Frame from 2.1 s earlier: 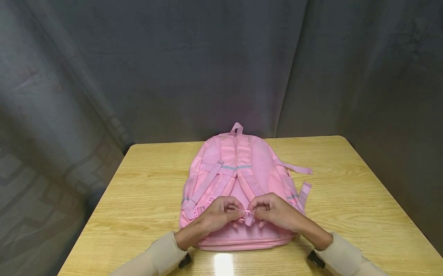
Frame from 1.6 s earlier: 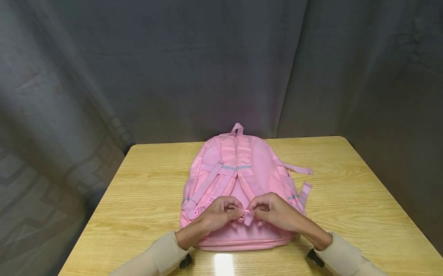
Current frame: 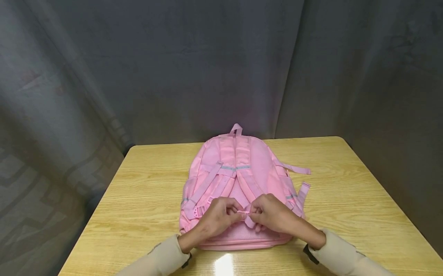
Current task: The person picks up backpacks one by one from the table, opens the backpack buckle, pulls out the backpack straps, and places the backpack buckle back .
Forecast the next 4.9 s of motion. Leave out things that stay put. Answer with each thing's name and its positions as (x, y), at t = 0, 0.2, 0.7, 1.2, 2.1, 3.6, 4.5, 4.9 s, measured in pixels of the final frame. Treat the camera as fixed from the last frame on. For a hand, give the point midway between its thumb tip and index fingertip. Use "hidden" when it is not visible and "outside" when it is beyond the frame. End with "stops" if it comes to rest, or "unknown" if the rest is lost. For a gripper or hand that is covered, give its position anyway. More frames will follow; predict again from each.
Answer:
pink backpack strap: (249, 219) (248, 219) (246, 216) (244, 214) stops
left hand: (247, 219) (246, 217) (244, 212) (244, 212) stops
right hand: (254, 222) (255, 222) (254, 218) (254, 217) (252, 216) (251, 216) stops

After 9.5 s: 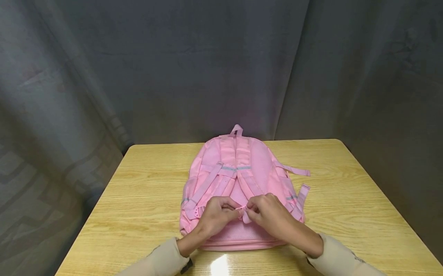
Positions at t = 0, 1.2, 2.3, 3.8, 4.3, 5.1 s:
pink plastic buckle: (241, 209) (241, 214) (240, 211) (235, 214) (233, 213) (231, 213)
left hand: (246, 215) (244, 213) (242, 212) (239, 215) (234, 214) (233, 213)
right hand: (249, 214) (253, 218) (254, 207) (253, 213) (258, 211) (261, 210)

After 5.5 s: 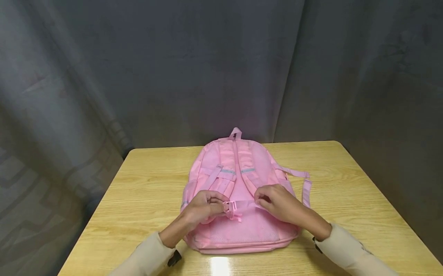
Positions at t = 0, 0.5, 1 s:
left hand: (230, 209) (237, 204) (239, 207)

